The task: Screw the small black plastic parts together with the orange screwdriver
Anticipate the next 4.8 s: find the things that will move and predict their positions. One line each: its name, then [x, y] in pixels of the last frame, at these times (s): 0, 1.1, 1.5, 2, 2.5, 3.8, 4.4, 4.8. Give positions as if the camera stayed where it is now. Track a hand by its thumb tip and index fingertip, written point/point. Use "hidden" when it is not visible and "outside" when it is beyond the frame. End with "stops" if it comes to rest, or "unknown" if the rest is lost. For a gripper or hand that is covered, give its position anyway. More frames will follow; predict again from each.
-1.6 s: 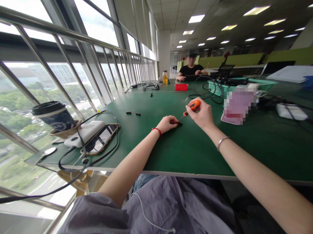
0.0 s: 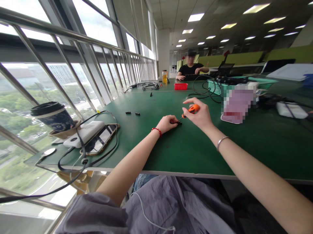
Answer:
orange screwdriver: [189, 112] [186, 108] [193, 110] [194, 109] [194, 106] [194, 109] [193, 110] [192, 108]
right hand: [183, 110]/[184, 105] [183, 110]/[184, 103] [187, 106]/[192, 112] [190, 106]/[193, 111] [189, 107]/[192, 100] [185, 106]/[191, 100] [186, 107]/[188, 104] [185, 108]/[190, 97]

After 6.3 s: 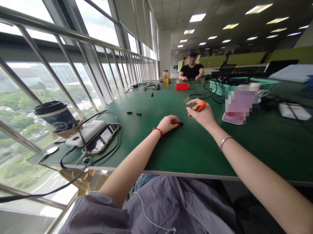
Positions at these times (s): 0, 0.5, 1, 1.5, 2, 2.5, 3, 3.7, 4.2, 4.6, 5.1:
right hand: [188, 109]/[188, 106] [188, 107]/[189, 106] [190, 105]/[193, 102] [188, 107]/[191, 103] [188, 108]/[190, 102] [188, 110]/[189, 100] [188, 110]/[188, 101] [188, 107]/[190, 103] [188, 106]/[192, 103] [187, 108]/[193, 98] [190, 107]/[193, 99]

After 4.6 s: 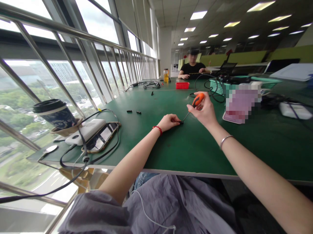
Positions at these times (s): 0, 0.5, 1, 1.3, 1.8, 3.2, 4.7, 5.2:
orange screwdriver: [194, 104] [194, 105] [197, 109] [194, 105] [195, 107] [188, 120] stops
right hand: [187, 106]/[193, 97] [190, 106]/[193, 98] [190, 106]/[190, 105] [188, 106]/[192, 97] [190, 106]/[192, 100] [183, 123]/[182, 123] stops

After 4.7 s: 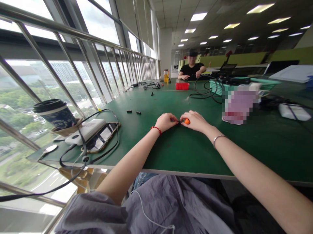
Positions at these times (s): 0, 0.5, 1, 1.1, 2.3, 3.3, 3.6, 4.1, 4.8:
orange screwdriver: [187, 121] [187, 121] [188, 119] [187, 119] [196, 113] [195, 114] [195, 114] [192, 112] [197, 104]
small black plastic part assembly: [179, 122] [178, 122] [178, 121] [178, 121] [151, 113] [138, 119] [138, 119] [167, 121] [180, 125]
left hand: [177, 123]/[177, 123] [177, 121]/[177, 122] [177, 120]/[177, 120] [177, 121]/[177, 121] [152, 116]/[152, 115] [139, 120]/[136, 118] [139, 120]/[137, 118] [166, 122]/[165, 122] [180, 127]/[180, 126]
right hand: [182, 124]/[181, 123] [182, 124]/[181, 123] [181, 121]/[180, 120] [181, 121]/[181, 121] [190, 114]/[189, 116] [188, 116]/[188, 117] [189, 116]/[188, 117] [188, 114]/[185, 113] [190, 101]/[196, 97]

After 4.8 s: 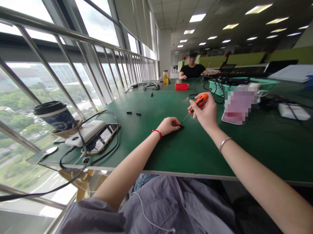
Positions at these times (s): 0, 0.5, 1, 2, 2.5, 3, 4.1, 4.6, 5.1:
orange screwdriver: [196, 105] [191, 108] [191, 109] [189, 109] [189, 110] [186, 109] [189, 112] [188, 110] [189, 108]
right hand: [189, 101]/[195, 98] [184, 105]/[189, 103] [185, 105]/[189, 106] [185, 111]/[187, 99] [185, 112]/[186, 99] [183, 113]/[186, 97] [183, 110]/[188, 97] [182, 110]/[189, 98] [184, 110]/[190, 93]

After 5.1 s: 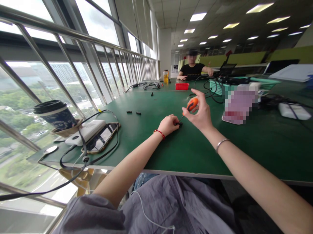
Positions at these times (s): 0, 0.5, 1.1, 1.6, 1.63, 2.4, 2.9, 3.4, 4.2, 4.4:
orange screwdriver: [189, 107] [189, 108] [190, 114] [186, 110] [186, 112] [191, 112] stops
right hand: [183, 109]/[190, 92] [184, 110]/[187, 97] [183, 110]/[187, 97] [182, 111]/[187, 96] [181, 111]/[187, 97] [184, 108]/[186, 104] [182, 108]/[185, 104] [182, 110]/[187, 97] [181, 111]/[182, 108] [182, 111]/[182, 108]

